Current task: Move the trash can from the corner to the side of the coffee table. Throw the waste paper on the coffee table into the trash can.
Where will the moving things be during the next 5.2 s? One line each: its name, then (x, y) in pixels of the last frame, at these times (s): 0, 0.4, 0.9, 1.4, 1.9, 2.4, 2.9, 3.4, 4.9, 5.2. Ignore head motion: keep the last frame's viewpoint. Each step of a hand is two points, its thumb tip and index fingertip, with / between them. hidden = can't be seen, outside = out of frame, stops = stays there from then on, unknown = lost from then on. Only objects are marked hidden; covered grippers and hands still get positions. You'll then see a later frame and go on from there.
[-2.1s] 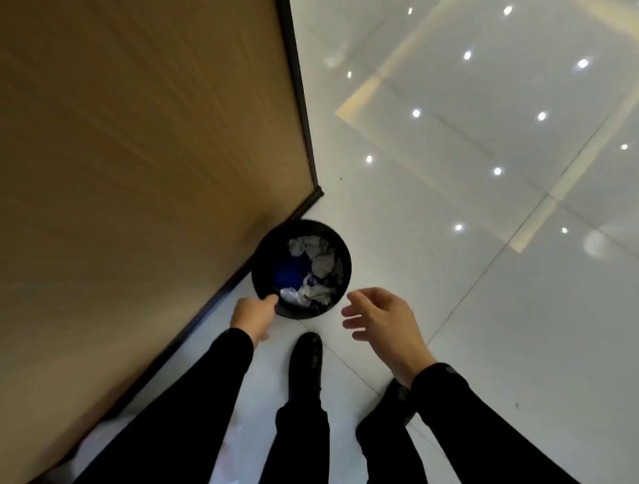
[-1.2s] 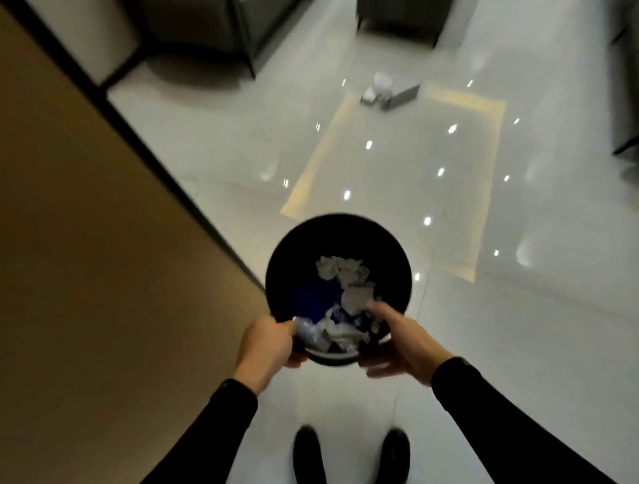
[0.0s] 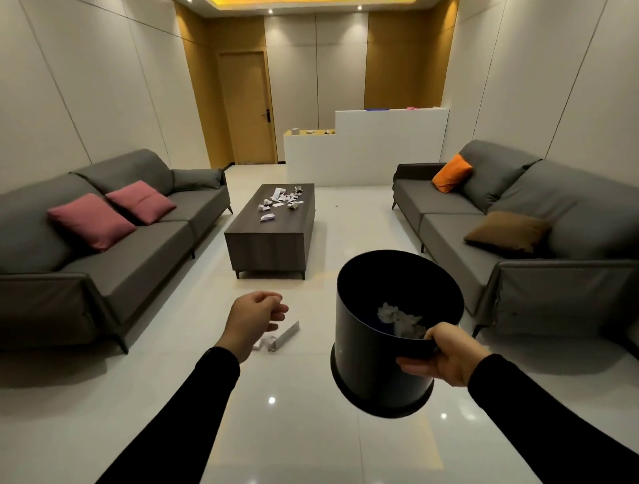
black trash can: (395, 327) (386, 257) (369, 202) (346, 180) (340, 182) (329, 192) (330, 218) (335, 232) stops
torn white paper piece: (267, 217) (267, 217) (267, 217) (267, 217) (267, 217) (267, 217) hidden hidden (295, 195) (323, 202)
crushed green cup with paper scrap: (293, 205) (293, 205) (293, 205) (293, 205) (293, 205) (293, 205) (293, 205) (293, 205) (307, 190) (332, 203)
left hand: (273, 298)/(283, 299) (311, 227)/(318, 228) (313, 192)/(318, 193) (308, 167)/(312, 166) (312, 169)/(315, 167) (312, 179)/(314, 178) (315, 205)/(317, 204) (318, 217)/(320, 216) (297, 197)/(297, 198) (322, 203)/(322, 205)
right hand: (429, 351)/(420, 329) (406, 259)/(400, 255) (381, 204)/(375, 201) (356, 180)/(351, 178) (347, 181)/(344, 183) (337, 192)/(336, 194) (338, 218)/(337, 219) (341, 230)/(341, 233) (306, 193)/(306, 190) (331, 204)/(332, 205)

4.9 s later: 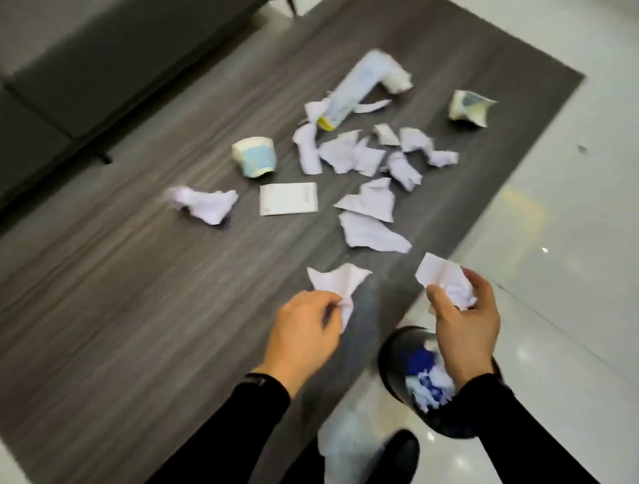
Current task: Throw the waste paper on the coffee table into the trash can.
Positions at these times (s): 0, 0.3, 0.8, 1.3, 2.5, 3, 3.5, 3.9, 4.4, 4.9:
torn white paper piece: (339, 284) (484, 374) (485, 377) hidden hidden hidden hidden hidden hidden hidden
crushed green cup with paper scrap: (444, 281) (529, 401) (514, 389) hidden hidden hidden hidden hidden hidden hidden
crumpled white paper: (205, 204) (205, 204) (205, 204) (205, 204) (295, 214) (265, 171) (442, 255) (489, 386) hidden hidden
flat white rectangular paper: (289, 198) (289, 198) (289, 198) (289, 198) (299, 223) (262, 182) (457, 256) hidden hidden hidden
blue and white paper cup: (255, 157) (255, 157) (255, 157) (255, 157) (255, 157) (262, 154) (450, 229) (495, 366) (517, 357) hidden
bunch of large white paper scraps: (371, 217) (371, 217) (371, 217) (356, 210) (360, 171) (372, 178) (512, 252) (518, 400) (520, 381) hidden
left hand: (339, 310)/(342, 308) (470, 383)/(464, 386) (464, 343)/(461, 335) (232, 241)/(234, 233) (283, 216)/(278, 208) (265, 173)/(253, 162) (440, 244)/(444, 240) (491, 389)/(484, 377) (494, 311)/(497, 299) (356, 149)/(336, 124)
right hand: (431, 286)/(449, 271) (515, 400)/(525, 388) (532, 358)/(527, 340) (330, 240)/(350, 182) (356, 172)/(357, 174) (378, 180)/(380, 187) (518, 254)/(521, 257) (521, 402)/(518, 400) (552, 335)/(545, 323) (418, 156)/(426, 151)

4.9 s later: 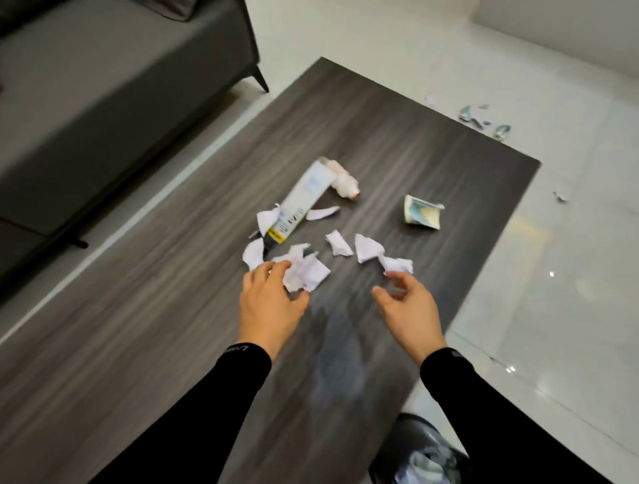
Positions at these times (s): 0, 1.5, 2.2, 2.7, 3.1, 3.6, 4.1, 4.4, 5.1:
bunch of torn white paper scraps: (300, 269) (277, 259) outside outside hidden hidden hidden hidden hidden
bunch of small white paper scraps: (368, 248) (319, 253) outside outside hidden hidden hidden hidden hidden
clear plastic package with yellow label: (302, 201) (302, 201) (302, 201) (302, 201) (302, 201) (310, 193) (324, 188) (341, 193) outside
small white and pink bottle: (343, 181) (343, 181) (343, 181) (343, 181) (343, 181) (343, 181) (343, 181) (367, 200) (591, 474)
crushed blue and yellow paper cup: (423, 212) (423, 212) (423, 212) (423, 212) (423, 212) (415, 217) (386, 183) (409, 228) outside
left hand: (305, 288)/(285, 258) (280, 261)/(279, 256) outside (472, 461)/(473, 446) (400, 259)/(404, 253) (309, 226)/(281, 196) (314, 210)/(311, 205) (327, 213)/(317, 218) outside
right hand: (373, 291)/(384, 276) (318, 249)/(323, 253) outside (514, 462)/(502, 458) (454, 241)/(463, 235) (404, 229)/(421, 211) (369, 195)/(383, 181) (396, 234)/(399, 230) outside

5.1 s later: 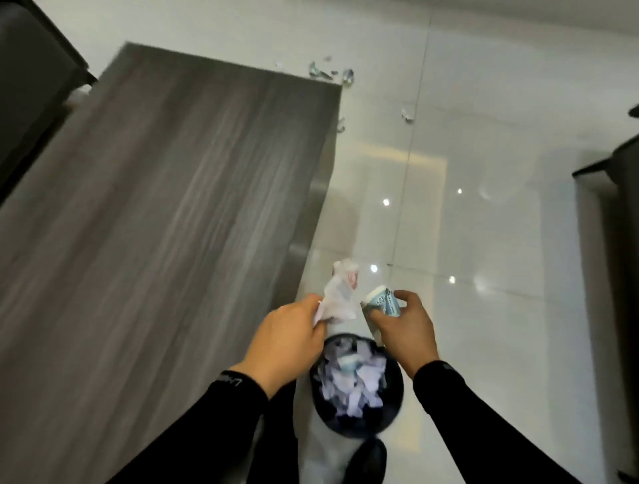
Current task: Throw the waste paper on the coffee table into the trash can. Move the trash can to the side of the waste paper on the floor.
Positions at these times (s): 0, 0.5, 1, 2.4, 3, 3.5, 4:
black trash can: (356, 385) (356, 385) (354, 374) outside outside outside outside
clear plastic package with yellow label: (336, 299) (353, 392) (340, 406) (398, 109) stops
crushed blue and yellow paper cup: (382, 301) (378, 392) (378, 100) stops
left hand: (323, 311)/(315, 315) (371, 402)/(342, 360) (326, 379)/(328, 370) outside outside outside outside
right hand: (369, 306)/(386, 291) (376, 400)/(381, 394) (368, 429)/(364, 423) outside outside outside outside

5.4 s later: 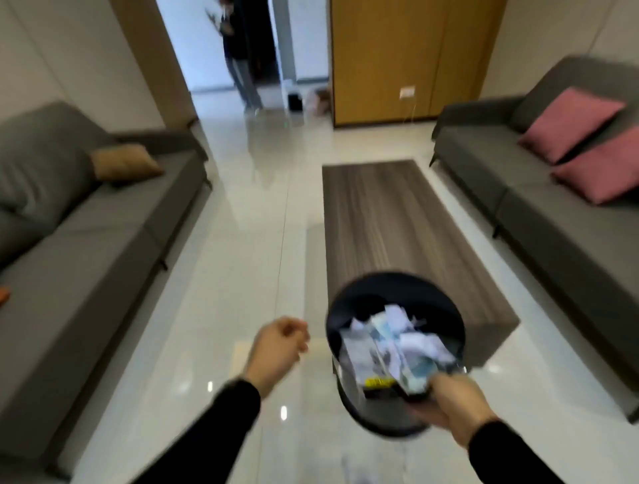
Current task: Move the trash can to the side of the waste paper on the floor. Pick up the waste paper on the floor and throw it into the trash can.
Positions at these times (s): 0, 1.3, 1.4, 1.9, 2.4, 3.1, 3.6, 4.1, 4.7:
black trash can: (393, 349) (288, 407) (292, 410) (296, 427) stops
crumpled white paper scraps: (360, 483) (360, 483) (360, 483) (360, 483) (373, 479) (350, 455) outside (314, 384) hidden
flattened paper cup with scraps: outside outside outside outside outside outside outside (328, 418) hidden
left hand: (302, 337)/(309, 332) (255, 446)/(260, 443) (256, 451)/(261, 447) outside outside/(368, 459) (344, 461)/(348, 453) outside (307, 395)/(305, 392) (346, 433)/(351, 427)
right hand: (425, 388)/(415, 381) (301, 435)/(299, 435) (303, 437)/(301, 437) outside outside outside outside (328, 392)/(325, 404) (389, 446)/(386, 438)

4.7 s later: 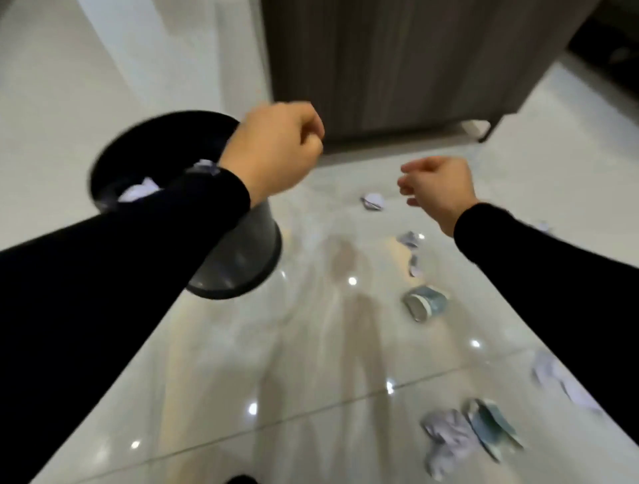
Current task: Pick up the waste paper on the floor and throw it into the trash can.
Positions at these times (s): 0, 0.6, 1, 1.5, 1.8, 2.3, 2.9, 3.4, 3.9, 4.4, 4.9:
blue patterned paper cup: (425, 302) (425, 302) (425, 302) (413, 275) (328, 160) hidden hidden hidden hidden hidden hidden
crumpled white paper wad: (447, 439) (447, 439) (447, 439) hidden hidden hidden (464, 442) (463, 401) (462, 365) (414, 233) (334, 17)
crushed blue paper cup: (492, 427) (492, 427) (492, 427) hidden hidden hidden (493, 420) (555, 391) (546, 359) (507, 278) (405, 2)
pair of white paper strips: (564, 379) (564, 379) (564, 379) (564, 379) (564, 379) (564, 379) (564, 379) (564, 379) (601, 403) (483, 279) (351, 67)
small crumpled paper scrap: outside outside outside outside outside outside outside outside (463, 368) hidden hidden
pair of tiny paper scraps: (411, 251) (411, 251) (411, 251) (411, 251) (411, 251) (411, 251) (411, 251) (411, 251) (411, 251) (425, 272) (330, 74)
left hand: (311, 130)/(322, 130) (374, 340)/(364, 350) (370, 299)/(361, 298) (124, 106)/(120, 112) (110, 117)/(120, 126) (218, 116)/(229, 130) (461, 469)/(476, 414) (499, 458)/(529, 462) (445, 372)/(447, 371) (423, 262)/(419, 258) (315, 11)/(324, 19)
right hand: (406, 182)/(396, 175) (460, 326)/(455, 315) (433, 297)/(446, 281) (402, 287)/(419, 271) (311, 166)/(336, 151) (344, 182)/(351, 169) (479, 417)/(499, 380) (552, 409)/(561, 393) (528, 359)/(556, 358) (481, 272)/(487, 268) (362, 44)/(372, 16)

